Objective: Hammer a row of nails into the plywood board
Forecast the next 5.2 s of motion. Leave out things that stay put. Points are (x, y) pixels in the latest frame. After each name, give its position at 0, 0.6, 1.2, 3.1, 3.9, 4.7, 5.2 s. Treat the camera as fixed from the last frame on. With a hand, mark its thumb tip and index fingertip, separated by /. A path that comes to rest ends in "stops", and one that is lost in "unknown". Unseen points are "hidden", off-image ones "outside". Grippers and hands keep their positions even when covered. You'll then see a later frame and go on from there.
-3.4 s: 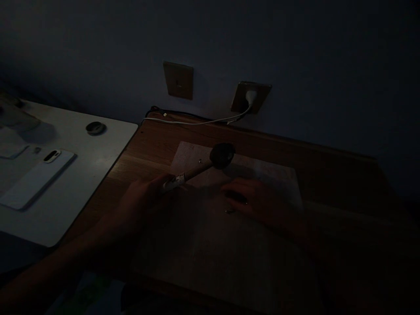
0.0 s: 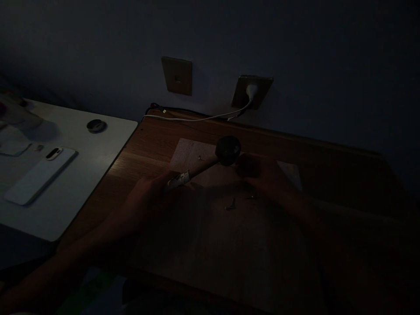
black-headed mallet with wooden handle: (205, 165) (205, 165) (221, 167) (228, 162) (226, 170) stops
small metal nail: hidden hidden hidden (239, 167) (227, 164) stops
left hand: (177, 190)/(183, 180) (177, 191)/(182, 180) (193, 187)/(194, 179) (201, 184)/(200, 176) (201, 188)/(201, 180) stops
right hand: (239, 171)/(233, 167) (239, 170)/(231, 165) (246, 173)/(243, 159) (244, 170)/(248, 163) (235, 206)/(222, 208) (263, 175)/(258, 173) (263, 175)/(259, 173)

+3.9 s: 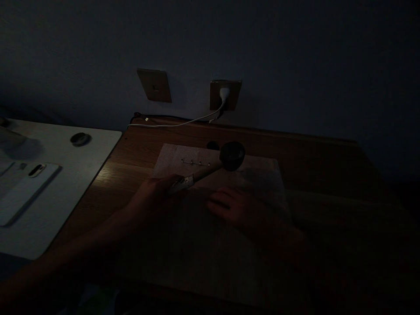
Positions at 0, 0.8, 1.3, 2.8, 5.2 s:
black-headed mallet with wooden handle: (208, 171) (207, 169) (209, 170) (229, 169) (234, 172)
left hand: (183, 191)/(185, 183) (182, 191)/(185, 185) (183, 192)/(185, 185) (199, 190)/(203, 180) (217, 191)/(216, 184)
right hand: (218, 205)/(206, 208) (244, 172)/(240, 171) (244, 173)/(241, 171) (250, 174)/(254, 164) (272, 169)/(278, 160)

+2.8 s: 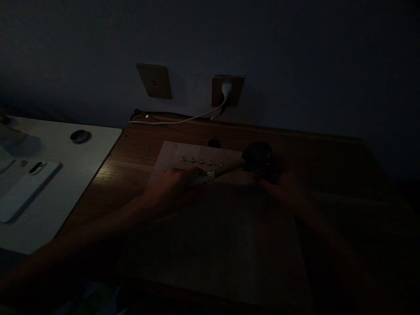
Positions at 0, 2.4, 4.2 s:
black-headed mallet with wooden handle: (230, 167) (239, 170) (234, 214)
left hand: (200, 187)/(204, 178) (218, 189)/(217, 182) (186, 243)/(195, 227)
right hand: (252, 172)/(256, 161) (275, 168)/(281, 158) (313, 282)/(311, 270)

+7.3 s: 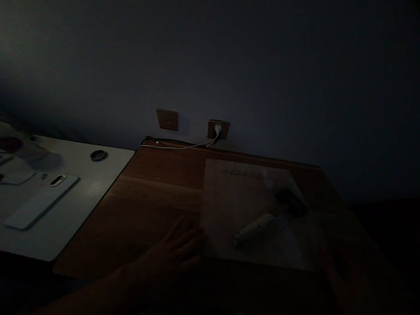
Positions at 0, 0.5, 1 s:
plywood board: (256, 208) (207, 199) (205, 200)
left hand: (196, 288)/(202, 261) (136, 252)/(152, 231) (144, 219)/(158, 215)
right hand: (326, 245)/(317, 239) (277, 241)/(265, 230) (273, 207)/(270, 205)

